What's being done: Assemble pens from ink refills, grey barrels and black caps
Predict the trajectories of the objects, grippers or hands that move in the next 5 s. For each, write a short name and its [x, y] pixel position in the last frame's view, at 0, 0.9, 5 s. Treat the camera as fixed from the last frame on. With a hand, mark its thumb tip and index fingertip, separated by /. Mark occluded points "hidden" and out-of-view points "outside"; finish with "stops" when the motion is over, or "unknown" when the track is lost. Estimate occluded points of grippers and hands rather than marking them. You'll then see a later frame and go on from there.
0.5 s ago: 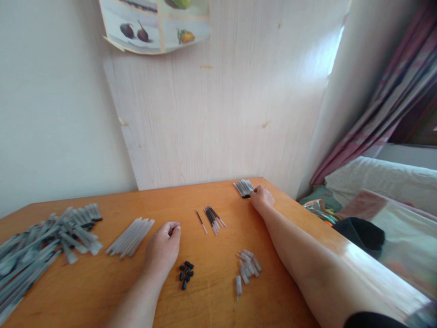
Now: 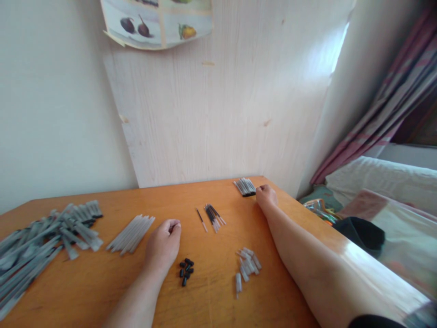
left hand: [179, 224]/[179, 224] [178, 225]/[179, 224] [168, 235]/[161, 232]

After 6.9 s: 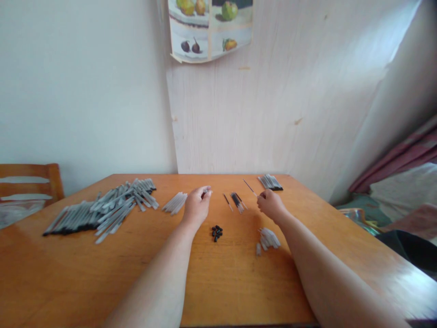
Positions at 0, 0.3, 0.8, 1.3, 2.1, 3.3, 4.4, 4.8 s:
grey pen barrel: [206, 191] [205, 188] [215, 197] [217, 199] [216, 198] [207, 200] [207, 200] [213, 196]
black ink refill: [250, 188] [249, 183] [242, 192] [240, 193] [243, 191] [233, 190] [236, 190] [239, 188]
left hand: [209, 193]/[210, 189] [209, 189]/[210, 188] [217, 199]/[221, 196] [219, 202]/[224, 197] [219, 201]/[224, 197] [217, 191]/[217, 186] [218, 195]/[218, 190] [213, 200]/[219, 196]
right hand: [259, 198]/[258, 201] [259, 189]/[257, 188] [260, 186]/[263, 182] [258, 186]/[261, 183] [260, 186]/[264, 183] [250, 192]/[250, 190] [253, 189]/[257, 186] [257, 187]/[262, 182]

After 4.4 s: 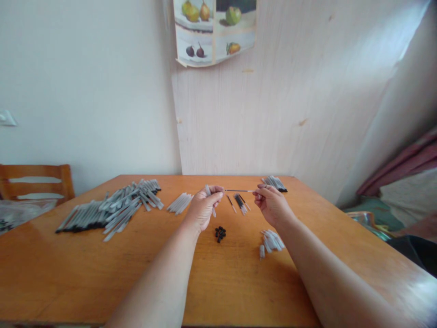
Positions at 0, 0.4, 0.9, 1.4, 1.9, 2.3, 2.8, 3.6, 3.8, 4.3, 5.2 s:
grey pen barrel: [211, 200] [217, 197] [219, 199] [219, 204] [224, 202] [226, 202] [225, 199] [219, 196] [219, 196] [222, 198] [223, 200]
black ink refill: [239, 191] [242, 190] [240, 193] [239, 197] [241, 196] [234, 199] hidden hidden hidden hidden hidden
left hand: [221, 195]/[222, 191] [216, 201]/[223, 196] [217, 203]/[222, 200] [218, 207]/[223, 206] [228, 206]/[229, 201] [230, 204]/[232, 206] [227, 201]/[230, 204] [222, 198]/[224, 200] [223, 198]/[224, 200] [224, 200]/[226, 202] [227, 201]/[228, 204]
right hand: [256, 191]/[261, 188] [261, 188]/[265, 183] [259, 189]/[262, 183] [257, 189]/[261, 183] [258, 188]/[262, 183] [242, 195]/[242, 195] [243, 200]/[241, 198] [238, 228]/[230, 231] [237, 230]/[231, 228] [239, 223]/[236, 225] [238, 216]/[236, 216]

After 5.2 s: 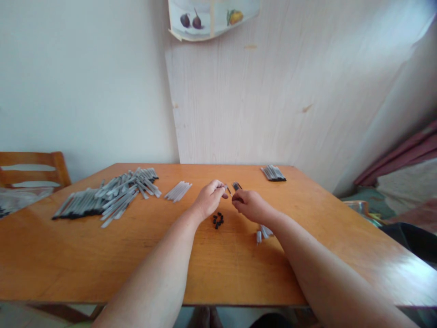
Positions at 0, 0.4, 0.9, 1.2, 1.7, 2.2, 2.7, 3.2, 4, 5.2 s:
grey pen barrel: [221, 188] [223, 189] [225, 190] [225, 191] [225, 193] [226, 194] [226, 194] [227, 195] [228, 193] [224, 184]
small black pen cap: hidden [235, 188] [235, 189] [234, 191] [234, 192] [235, 193] [235, 194] [235, 195] [236, 191] [219, 174]
left hand: [224, 189]/[226, 192] [229, 190]/[231, 194] [230, 193]/[232, 196] [230, 194]/[232, 197] [231, 195]/[233, 198] [232, 196]/[234, 198] [234, 196]/[235, 200] [235, 196]/[236, 201] [234, 194]/[237, 198] [218, 175]/[220, 179]
right hand: [235, 203]/[234, 204] [238, 191]/[239, 190] [238, 192]/[239, 190] [237, 192]/[238, 190] [237, 194]/[236, 191] [238, 195]/[237, 193] [238, 195]/[238, 196] [238, 195]/[241, 198] [239, 190]/[241, 195] [227, 198]/[232, 203]

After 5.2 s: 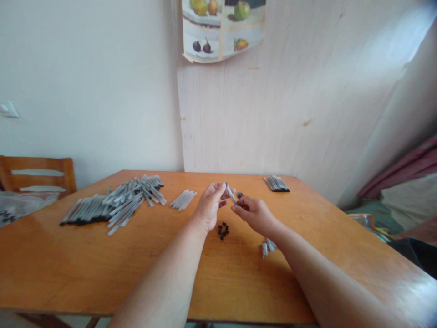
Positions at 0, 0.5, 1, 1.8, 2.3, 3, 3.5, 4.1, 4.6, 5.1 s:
grey pen barrel: [231, 194] [230, 198] [230, 200] [228, 202] [230, 199] [228, 197] [228, 195] [222, 195] [217, 193] [216, 193]
small black pen cap: [226, 184] hidden hidden hidden hidden hidden hidden [210, 180] [205, 181] [204, 180]
left hand: [226, 185]/[226, 189] [223, 188]/[224, 188] [224, 188]/[222, 189] [219, 186]/[215, 187] [218, 185]/[218, 185] [219, 185]/[217, 185] [219, 183]/[219, 184] [222, 186]/[221, 188] [216, 185]/[216, 187] [215, 183]/[215, 187]
right hand: [233, 208]/[238, 213] [234, 210]/[238, 218] [234, 209]/[235, 218] [236, 205]/[237, 212] [237, 208]/[235, 216] [235, 210]/[236, 215] [237, 209]/[236, 215] [248, 223]/[248, 222] [263, 221]/[261, 221] [266, 234]/[272, 238]

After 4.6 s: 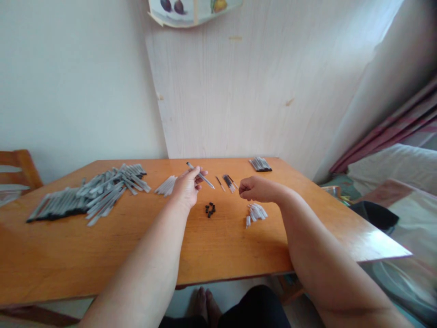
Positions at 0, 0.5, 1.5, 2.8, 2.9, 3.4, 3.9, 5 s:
grey pen barrel: [201, 176] [200, 175] [202, 177] [205, 176] [206, 176] [211, 178] [213, 178] [216, 178]
small black pen cap: [188, 164] [186, 163] [188, 164] [188, 165] [189, 164] [194, 166] [197, 167] [199, 167]
translucent pen cap: [248, 221] [248, 221] [241, 221] [224, 194] [224, 194] [226, 192] [227, 189] [230, 188]
left hand: [200, 167]/[200, 170] [198, 166]/[199, 170] [200, 168]/[201, 169] [203, 167]/[202, 171] [204, 167]/[202, 171] [210, 169]/[207, 173] [213, 171]/[212, 175] [217, 171]/[215, 176]
right hand: [246, 197]/[244, 198] [249, 208]/[253, 211] [244, 222]/[241, 222] [226, 191]/[227, 194] [226, 190]/[227, 193] [227, 190]/[228, 193] [230, 190]/[233, 190] [233, 189]/[238, 193]

